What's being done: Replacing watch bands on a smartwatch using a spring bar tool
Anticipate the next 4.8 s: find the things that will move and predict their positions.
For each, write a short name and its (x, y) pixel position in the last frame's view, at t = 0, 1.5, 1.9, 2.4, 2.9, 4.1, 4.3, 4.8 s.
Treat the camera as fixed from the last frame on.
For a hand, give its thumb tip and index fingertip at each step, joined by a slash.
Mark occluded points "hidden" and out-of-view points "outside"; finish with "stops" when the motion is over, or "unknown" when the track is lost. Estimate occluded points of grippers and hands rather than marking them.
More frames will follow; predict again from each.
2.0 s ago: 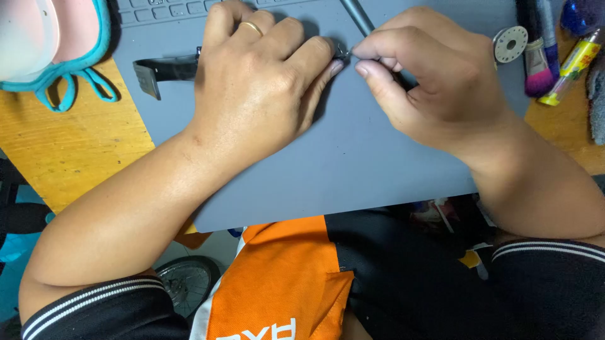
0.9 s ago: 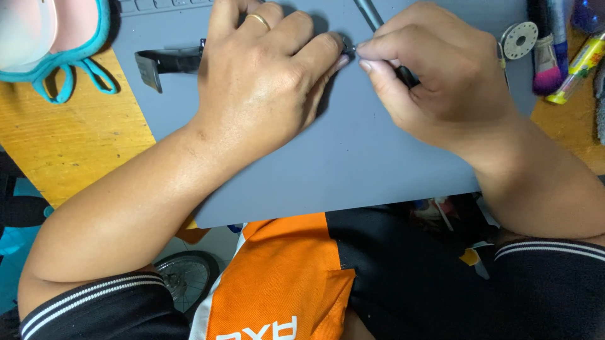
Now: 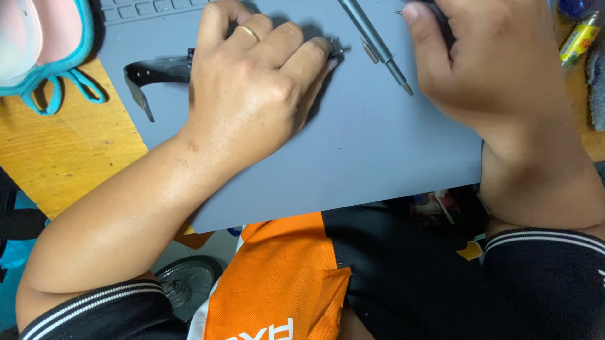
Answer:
black wristwatch with strap: (187, 66) (229, 65) (266, 32) (289, 61) (297, 102) (296, 124) stops
small metal pin-pusher bit: (400, 12) (351, 56) (363, 16) (369, 11) (380, 5) (348, 38) stops
left hand: (327, 35)/(304, 61) (291, 26)/(250, 50) outside outside (299, 25)/outside (319, 40)/(340, 40) (322, 42)/(344, 38) (326, 44)/(348, 39)
right hand: (416, 9)/(436, 12) (350, 59)/(375, 52) (375, 19)/(376, 15) (381, 12)/(379, 3) (385, 9)/outside (366, 41)/(368, 30) (356, 43)/(365, 37) (356, 38)/(368, 37)

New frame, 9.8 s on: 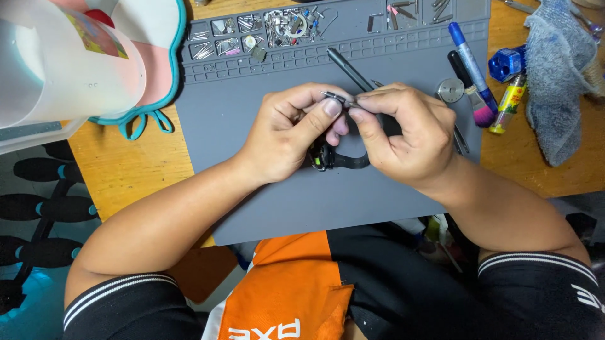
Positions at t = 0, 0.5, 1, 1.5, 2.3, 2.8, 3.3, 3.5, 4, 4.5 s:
small metal pin-pusher bit: (353, 105) (354, 106) (357, 112) (358, 116) (358, 106) (354, 108) (354, 117) (355, 122) (355, 115) (344, 111)
left hand: (334, 105)/(352, 105) (337, 106)/(355, 106) (342, 115)/(357, 110) (343, 118)/(358, 117) (338, 115)/(353, 110) (342, 112)/(353, 120) (342, 119)/(348, 125) (343, 124)/(348, 124) (343, 115)/(348, 119) (325, 94)/(329, 103)
right hand: (356, 108)/(366, 101) (358, 107)/(367, 101) (355, 113)/(366, 109) (354, 116)/(365, 112) (361, 107)/(370, 103) (359, 106)/(369, 110) (358, 114)/(374, 123) (363, 110)/(366, 128) (364, 98)/(368, 134) (344, 113)/(361, 113)

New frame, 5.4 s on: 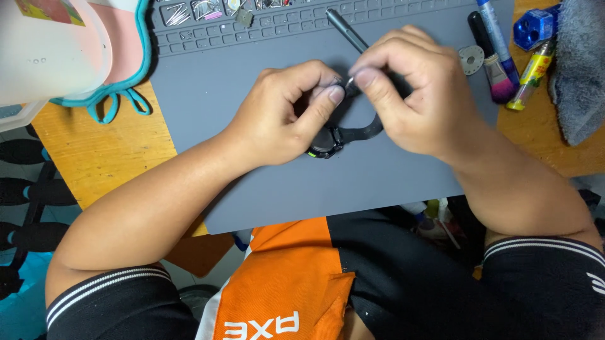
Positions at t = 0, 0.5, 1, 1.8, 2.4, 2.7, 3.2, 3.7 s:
black wristwatch with strap: (324, 142) (309, 135) (312, 136) (308, 140) (315, 129) (318, 124) (319, 123) (314, 133)
metal tweezers: (481, 108) (481, 108) (481, 108) (443, 22) (390, 58) (378, 60) (383, 58) (389, 58)
small metal pin-pusher bit: (350, 82) (359, 94) stops
left hand: (338, 93)/(332, 101) (334, 86)/(327, 101) (339, 85)/(339, 96) (346, 95)/(343, 106) (352, 116)/(346, 128) (349, 117)/(340, 131) (349, 112)/(337, 127) (353, 108)/(334, 123)
right hand: (360, 68)/(358, 77) (407, 30)/(403, 16) (479, 44)/(502, 54) (445, 18)/(452, 30) (375, 77)/(378, 62) (368, 81)/(379, 67) (370, 74)/(383, 64) (375, 71)/(387, 66)

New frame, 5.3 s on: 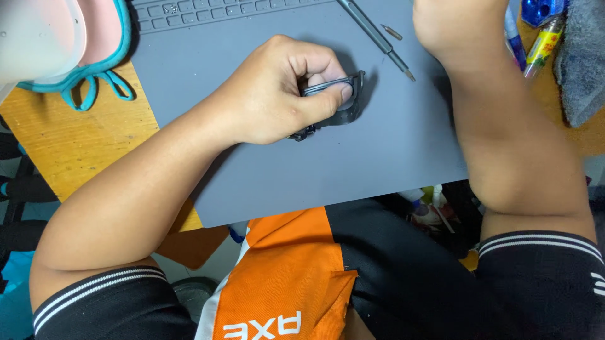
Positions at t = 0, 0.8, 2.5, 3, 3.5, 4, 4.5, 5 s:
black wristwatch with strap: (306, 127) (304, 124) (285, 119) (282, 138) (283, 145) (293, 96) (278, 54) (301, 44)
metal tweezers: hidden (436, 4) hidden outside stops
black strap keeper loop: hidden hidden hidden (331, 57) outside hidden hidden hidden
left hand: (348, 90)/(330, 105) (337, 54)/(337, 68) (296, 19)/(315, 31) (314, 48)/(334, 19) (336, 95)/(335, 87) (263, 11)/outside outside (276, 37)/outside

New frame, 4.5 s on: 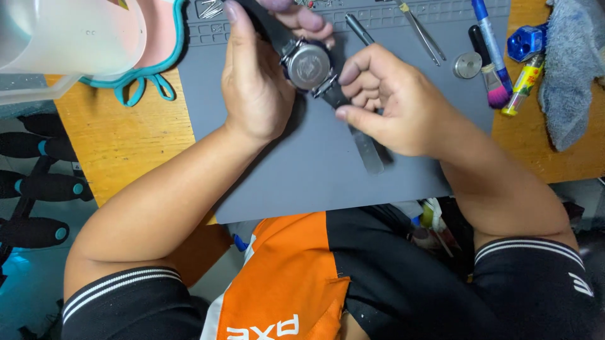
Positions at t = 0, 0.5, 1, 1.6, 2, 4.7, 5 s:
black wristwatch with strap: (309, 66) (328, 61) (321, 67) (318, 75) (319, 75) (325, 80) (318, 83)
grey pen-shaped screwdriver: (361, 32) (361, 32) (361, 32) (383, 51) (383, 62) hidden hidden
left hand: (229, 14)/(292, 8) (312, 52)/(328, 18) (317, 57)/(325, 33) (324, 56)/(336, 43) (326, 58)/(338, 47) (343, 68)/(348, 51) (341, 76)/(344, 63)
right hand: (341, 115)/(346, 87) (358, 104)/(364, 78) (396, 62)/(400, 49) (393, 72)/(406, 49) (399, 89)/(399, 70) unknown

